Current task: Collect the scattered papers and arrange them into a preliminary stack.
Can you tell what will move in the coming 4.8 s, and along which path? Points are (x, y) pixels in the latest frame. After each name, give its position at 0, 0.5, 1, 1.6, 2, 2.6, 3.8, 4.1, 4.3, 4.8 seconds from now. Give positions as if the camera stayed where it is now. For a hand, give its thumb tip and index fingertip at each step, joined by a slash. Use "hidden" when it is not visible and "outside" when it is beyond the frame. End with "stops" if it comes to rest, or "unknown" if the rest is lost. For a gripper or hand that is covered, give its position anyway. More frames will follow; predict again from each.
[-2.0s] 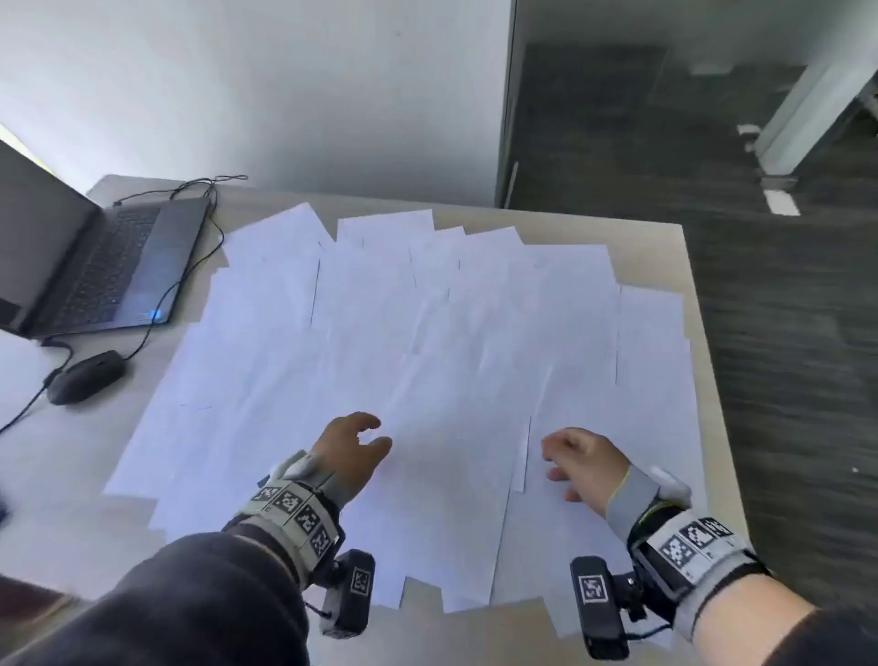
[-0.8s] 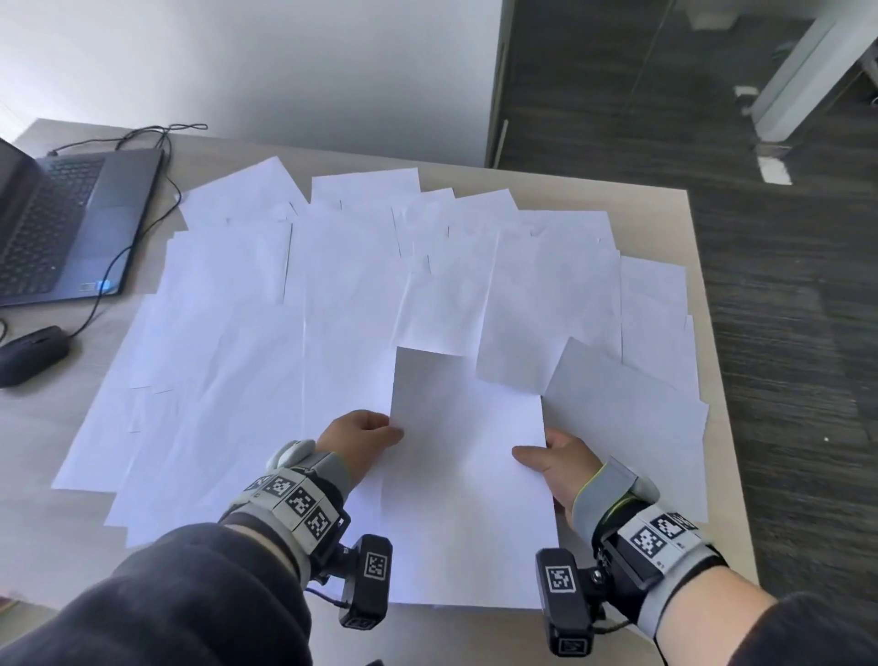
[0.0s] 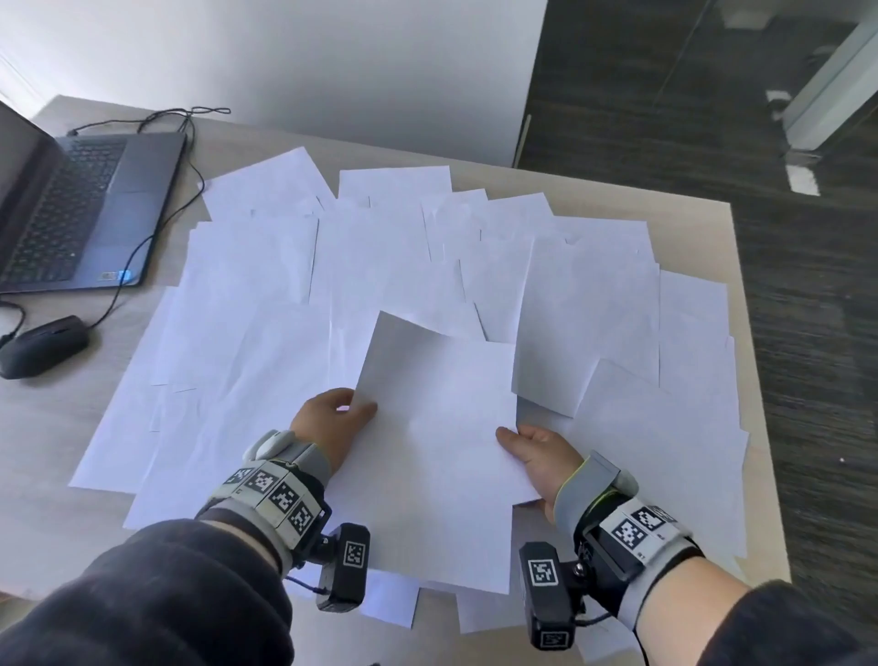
stack of white papers: (432, 450) (424, 436) (406, 407) (402, 368) (402, 369) (411, 375) (426, 371) (443, 373) (451, 374) (454, 385)
white paper sheet: (587, 327) (587, 327) (587, 327) (587, 327) (581, 331) (561, 317) hidden hidden hidden hidden
white paper sheet: (658, 453) (658, 453) (658, 453) (658, 453) (658, 453) (658, 453) (658, 453) (616, 469) (627, 479) (617, 483)
left hand: (368, 401)/(371, 401) (373, 426)/(361, 387) (352, 427)/(344, 406) (363, 417)/(364, 416) (353, 415)/(358, 412) (371, 418)/(372, 408) (405, 412)/(394, 402) (393, 417)/(400, 407) (398, 417)/(406, 405) (401, 428)/(410, 413)
right hand: (498, 430)/(487, 432) (485, 431)/(485, 414) (477, 428)/(465, 414) (518, 388)/(514, 388) (501, 398)/(551, 349) (510, 368)/(511, 355) (438, 463)/(444, 401) (525, 486)/(553, 399) (559, 540)/(588, 428) (580, 529)/(598, 448)

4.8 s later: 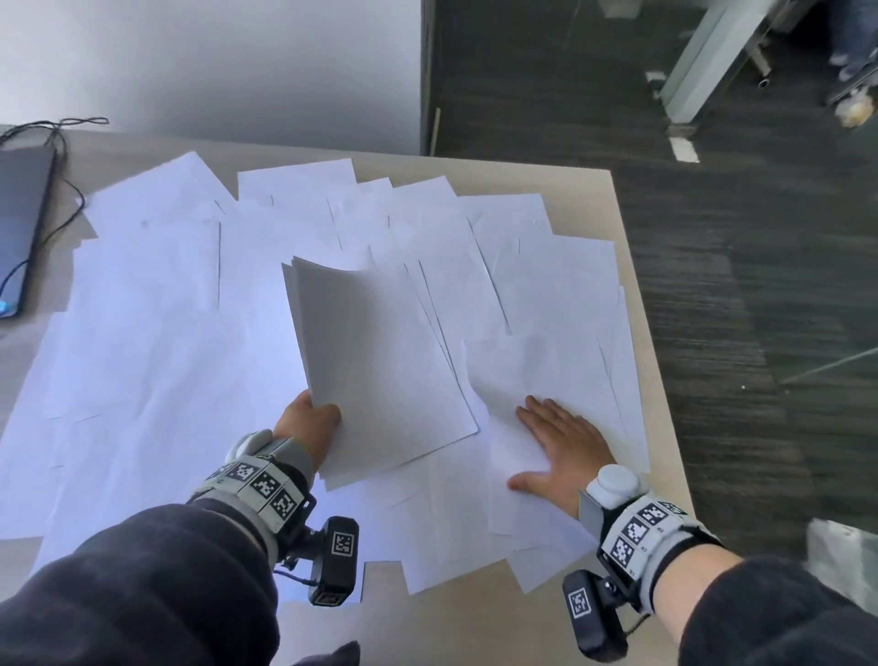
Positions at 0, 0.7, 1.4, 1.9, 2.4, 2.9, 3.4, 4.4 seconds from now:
stack of white papers: (377, 367) (445, 416) (455, 408) (489, 283) (496, 334) (546, 337) (535, 365) (592, 355)
white paper sheet: (542, 433) (481, 425) hidden hidden hidden hidden hidden hidden
white paper sheet: hidden hidden hidden hidden (334, 333) (334, 333) (365, 348) (435, 313)
left hand: (328, 415)/(336, 401) (405, 429)/(409, 426) (401, 422)/(406, 404) (418, 352)/(416, 343) (446, 355)/(435, 344) (398, 367)/(378, 343) (396, 411)/(357, 356) (432, 370)/(421, 322)
right hand: (506, 476)/(518, 402) (454, 446)/(463, 387) (524, 409)/(539, 373) (533, 360)/(541, 357) (538, 367)/(537, 351) (580, 374)/(574, 368) (551, 394)/(545, 386) (629, 384)/(624, 372)

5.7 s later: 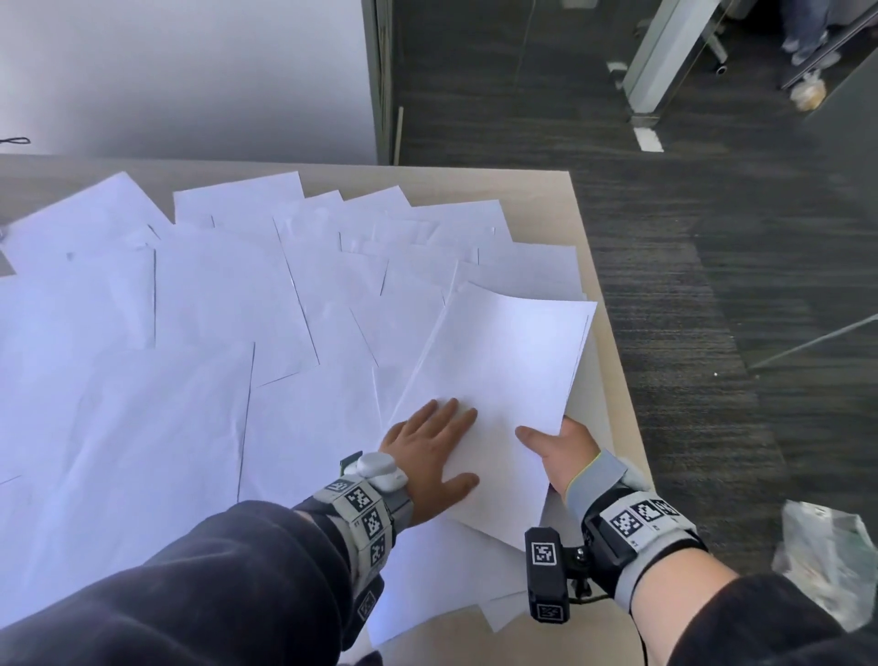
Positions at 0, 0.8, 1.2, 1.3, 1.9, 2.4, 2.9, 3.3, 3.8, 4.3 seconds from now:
stack of white papers: (501, 405) (551, 426) (510, 453) (497, 456) (504, 313) (488, 343) (417, 357) (331, 352) (330, 358) (400, 383)
white paper sheet: (446, 412) (458, 434) (418, 454) hidden hidden hidden hidden hidden hidden hidden
white paper sheet: hidden hidden hidden hidden hidden hidden (538, 342) (512, 344) (525, 343) (426, 377)
left hand: (473, 471)/(470, 400) (415, 402)/(383, 379) (411, 408)/(419, 416) (427, 416)/(428, 418) (415, 333)/(426, 306) (412, 353)/(418, 334) (362, 405)/(363, 401) (291, 405)/(289, 399) (289, 409)/(287, 402) (353, 390)/(355, 416)
right hand: (520, 427)/(519, 420) (589, 449)/(589, 446) (562, 461)/(559, 455) (547, 464)/(544, 456) (539, 394)/(539, 371) (519, 395)/(519, 381) (478, 398)/(475, 398) (444, 427)/(492, 369) (493, 397)/(508, 372) (419, 436)/(427, 401)

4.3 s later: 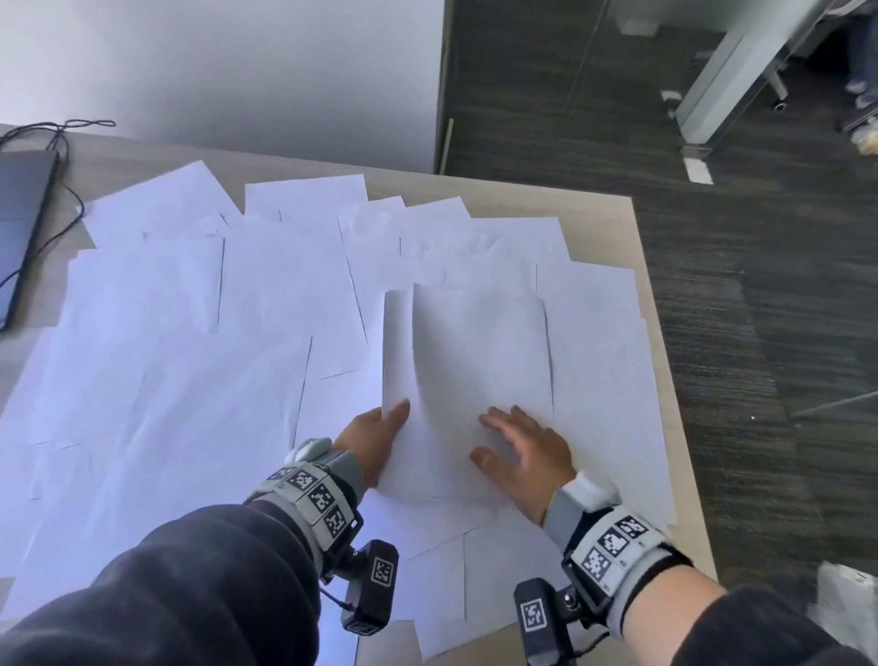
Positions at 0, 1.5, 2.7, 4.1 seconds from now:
stack of white papers: (453, 394) (454, 402) (542, 406) (747, 433)
white paper sheet: hidden (590, 419) hidden (543, 406)
left hand: (408, 397)/(404, 421) (414, 438)/(405, 431) (454, 419)/(456, 432) (547, 479)/(518, 388)
right hand: (473, 451)/(478, 415) (543, 445)/(540, 451) (610, 471)/(601, 455) (766, 533)/(767, 513)

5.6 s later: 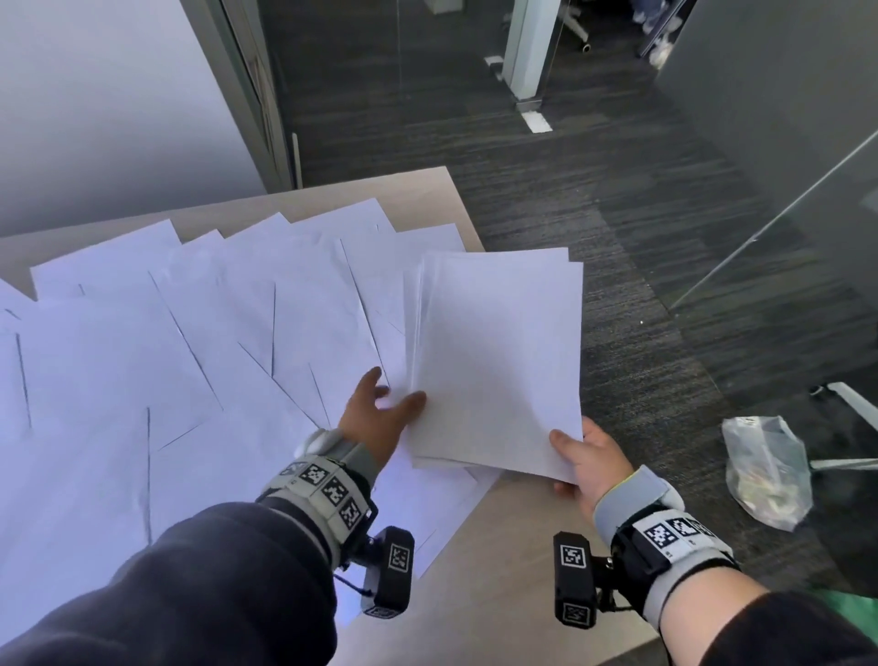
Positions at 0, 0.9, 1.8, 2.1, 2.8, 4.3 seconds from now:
stack of white papers: (497, 364) (330, 376) (342, 360) (336, 357) (339, 365) (356, 398)
white paper sheet: hidden (447, 388) (490, 387) (495, 388) (541, 350) hidden
left hand: (417, 392)/(382, 371) (311, 424)/(302, 427) (323, 403)/(314, 405) (319, 397)/(310, 399) (319, 402)/(309, 404) (328, 440)/(322, 427)
right hand: (551, 434)/(545, 416) (483, 417)/(513, 385) (516, 382)/(543, 380) (539, 376)/(556, 394) (595, 374)/(594, 388) (481, 382)/(493, 370)

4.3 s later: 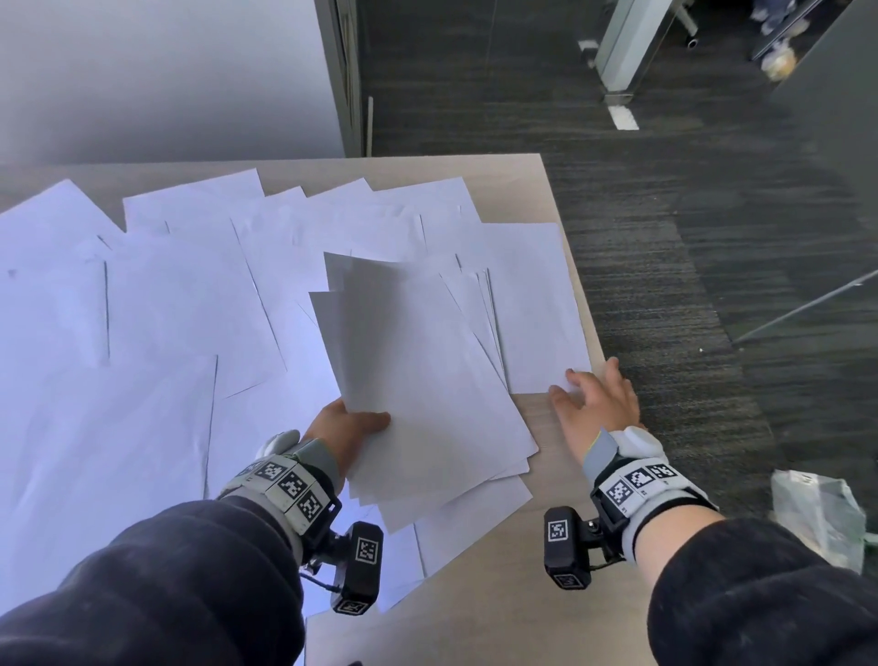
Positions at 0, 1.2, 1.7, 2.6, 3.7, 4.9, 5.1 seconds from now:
stack of white papers: (418, 384) (427, 407) (436, 400) (409, 335) (660, 358) (612, 375) (648, 357)
white paper sheet: (532, 309) (485, 385) hidden hidden hidden hidden hidden
left hand: (386, 421)/(381, 407) (385, 397)/(387, 424) (398, 443)/(396, 414) (350, 389)/(338, 354) (473, 473)/(444, 400) (458, 506)/(443, 413) (440, 481)/(424, 408)
right hand: (551, 391)/(563, 380) (575, 432)/(570, 426) (536, 443)/(543, 436) (462, 382)/(472, 369) (657, 417)/(655, 420) (614, 436)/(615, 439) (635, 417)/(643, 424)

